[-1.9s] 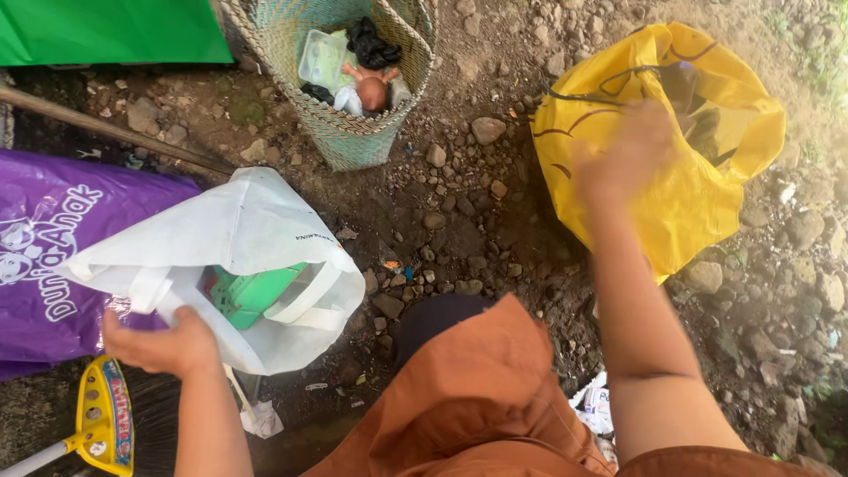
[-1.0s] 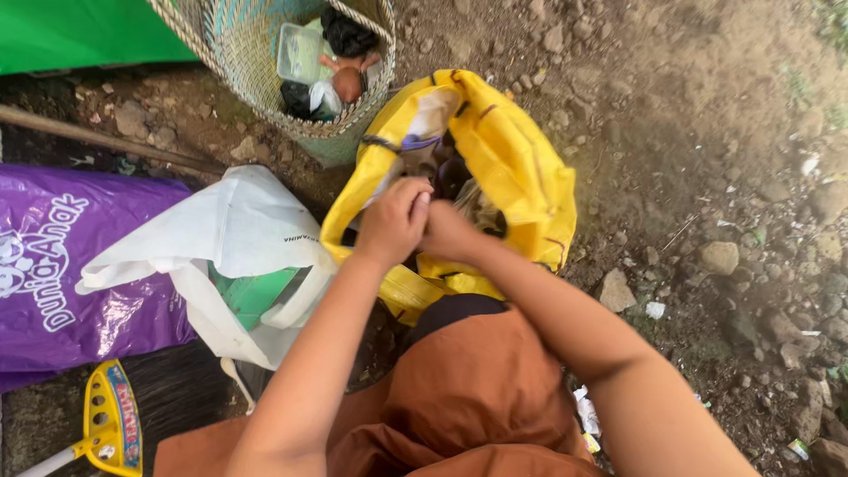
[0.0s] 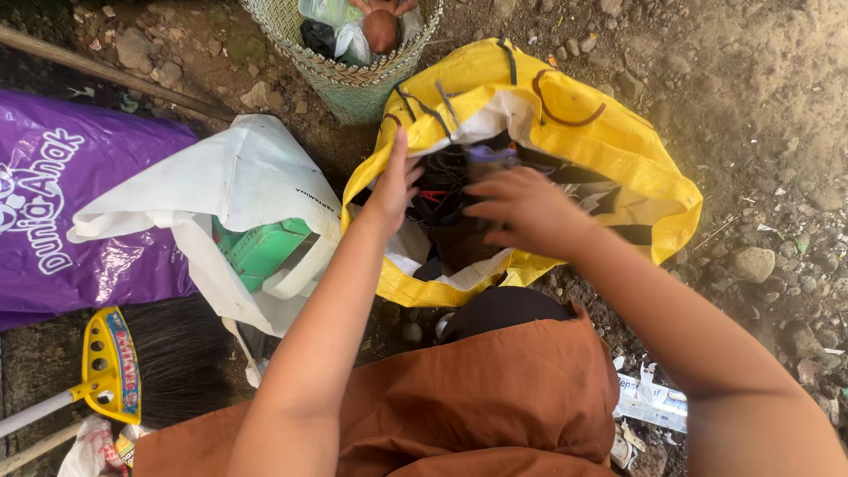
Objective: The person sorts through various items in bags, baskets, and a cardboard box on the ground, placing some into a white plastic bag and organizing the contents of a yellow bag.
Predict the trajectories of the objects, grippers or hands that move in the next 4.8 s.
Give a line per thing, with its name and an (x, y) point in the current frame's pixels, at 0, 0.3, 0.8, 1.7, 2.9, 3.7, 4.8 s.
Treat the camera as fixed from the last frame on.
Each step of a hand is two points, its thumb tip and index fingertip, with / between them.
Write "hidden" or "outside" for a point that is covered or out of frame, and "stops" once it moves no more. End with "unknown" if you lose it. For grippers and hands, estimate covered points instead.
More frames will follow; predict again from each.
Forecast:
yellow woven plastic bag: (514, 172) (484, 167) (477, 163) (475, 165) (514, 163) (494, 174) (494, 174)
black square fabric cap: hidden hidden (452, 125) (451, 210) (529, 125) (500, 220) (456, 181)
brown pouch with purple trim: (484, 179) (502, 205) hidden hidden (497, 220) hidden hidden
left hand: (403, 137)/(403, 127) (319, 97)/(389, 96) (332, 77)/(408, 71) (314, 85)/(397, 75) (420, 233)/(395, 148) (442, 256)/(462, 247) (425, 194)/(415, 194)
right hand: (492, 245)/(471, 213) (506, 263)/(516, 245) (478, 164)/(474, 140) (490, 234)/(467, 224) (546, 128)/(559, 123) (541, 240)/(541, 210) (535, 234)/(571, 192)

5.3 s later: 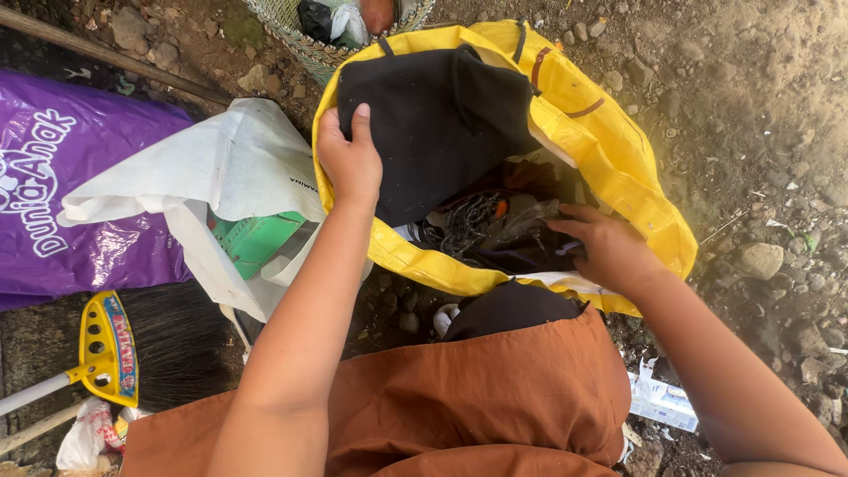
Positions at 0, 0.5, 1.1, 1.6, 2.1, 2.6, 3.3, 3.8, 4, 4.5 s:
yellow woven plastic bag: (510, 166) (514, 161) (523, 161) (533, 172) (538, 174) (530, 175) (530, 175) (530, 175) (530, 175) (524, 169)
black square fabric cap: (431, 130) (425, 121) (432, 134) (523, 227) (527, 227) (522, 229) (526, 215) (437, 141) (417, 137) (396, 123)
brown pouch with purple trim: (523, 228) (534, 210) stops
left hand: (363, 105)/(359, 107) (352, 100)/(347, 103) (362, 113)/(353, 112) (505, 295)/(502, 283) (503, 292)/(508, 284) (499, 295)/(509, 290) (491, 278)/(501, 272) (389, 161)/(382, 155) (353, 148)/(350, 147) (321, 128)/(318, 120)
right hand: (581, 262)/(551, 226) (564, 243)/(572, 175) (640, 145)/(681, 72) (618, 188)/(610, 149) (634, 179)/(638, 177) (579, 197)/(580, 184) (837, 176)/(827, 173) (624, 172)/(644, 145) (536, 240)/(557, 164) (615, 168)/(620, 151)

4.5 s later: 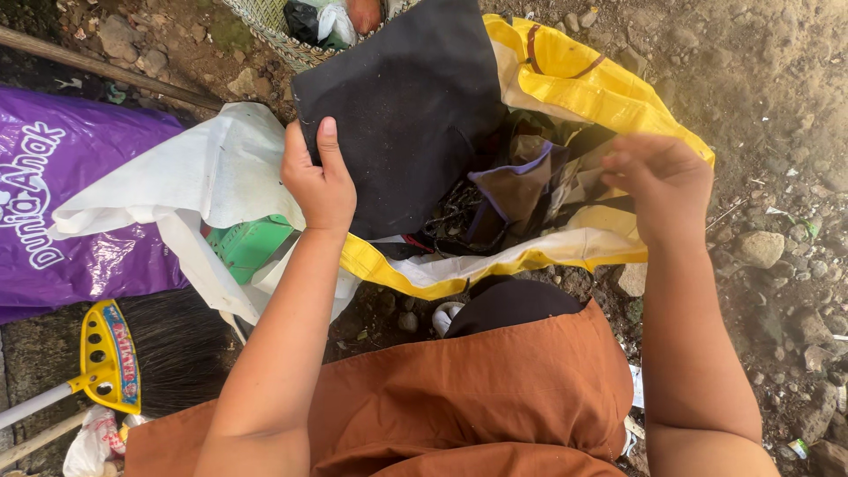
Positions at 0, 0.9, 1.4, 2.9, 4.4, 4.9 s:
yellow woven plastic bag: (530, 162) (535, 164) (519, 165) (528, 182) (519, 163) (519, 166)
black square fabric cap: (400, 117) (389, 113) (458, 144) (431, 184) (449, 201) (455, 208)
brown pouch with purple trim: (514, 186) (514, 186) (514, 186) (493, 228) hidden hidden
left hand: (326, 121)/(323, 114) (320, 139)/(310, 129) (395, 185)/(402, 167) (444, 233)/(448, 231) (441, 259)/(473, 213) (438, 269)/(449, 259)
right hand: (620, 160)/(625, 143) (571, 301)/(589, 289) (570, 293)/(581, 289) (838, 247)/(813, 253) (585, 73)/(585, 22) (582, 65)/(587, 18)

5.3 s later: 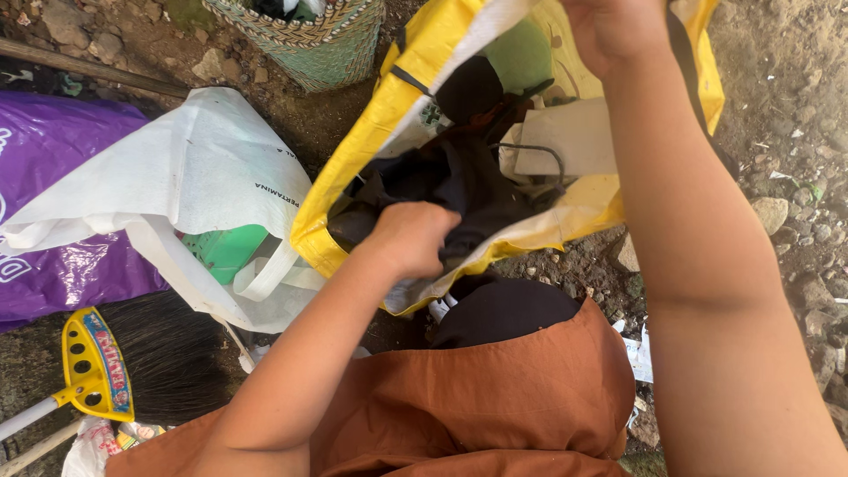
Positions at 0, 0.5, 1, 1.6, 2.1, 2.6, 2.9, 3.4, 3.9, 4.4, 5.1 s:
yellow woven plastic bag: (503, 142) (498, 139) (502, 137) (459, 141) (496, 155) (501, 155) (499, 140) (442, 123) outside hidden hidden
black square fabric cap: (431, 192) (403, 129) (402, 147) (318, 155) (346, 178) (346, 178) (346, 178) (326, 99) hidden hidden hidden
brown pouch with purple trim: hidden (466, 202) (462, 187) (459, 178) (441, 169) (453, 173) (460, 161) (403, 189) hidden hidden hidden
off-white flat sheet: (563, 139) (536, 140) (526, 80) (517, 182) hidden hidden hidden (268, 19) hidden hidden hidden
left hand: (426, 260)/(441, 242) (401, 146)/(395, 101) (456, 226)/(455, 209) (393, 165)/(382, 127) (479, 288)/(477, 245) (477, 293)/(444, 293) (404, 207)/(392, 183) (255, 142)/(260, 157) (164, 221)/(217, 173) outside unknown

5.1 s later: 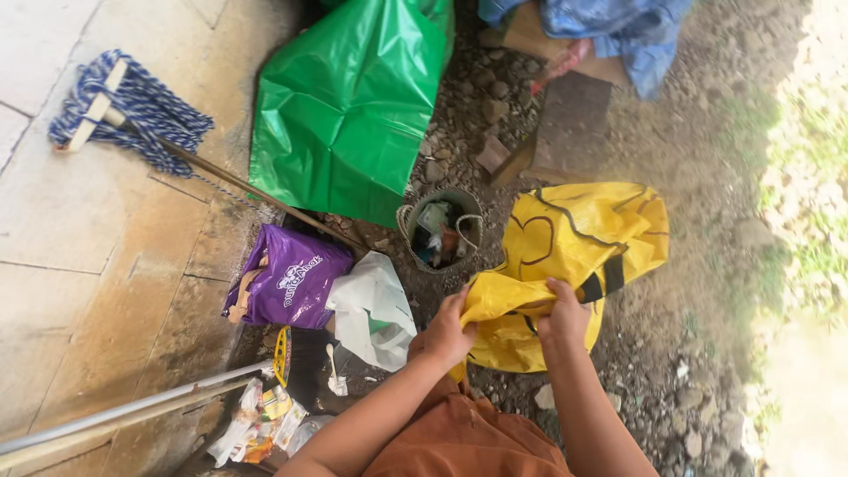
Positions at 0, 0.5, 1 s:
yellow woven plastic bag: (567, 265) (412, 160) (279, 133)
left hand: (476, 326)/(466, 285) (341, 250)/(318, 226) (322, 193)/(267, 189)
right hand: (552, 278)/(566, 270) (397, 179)/(406, 161) (386, 167)/(405, 150)

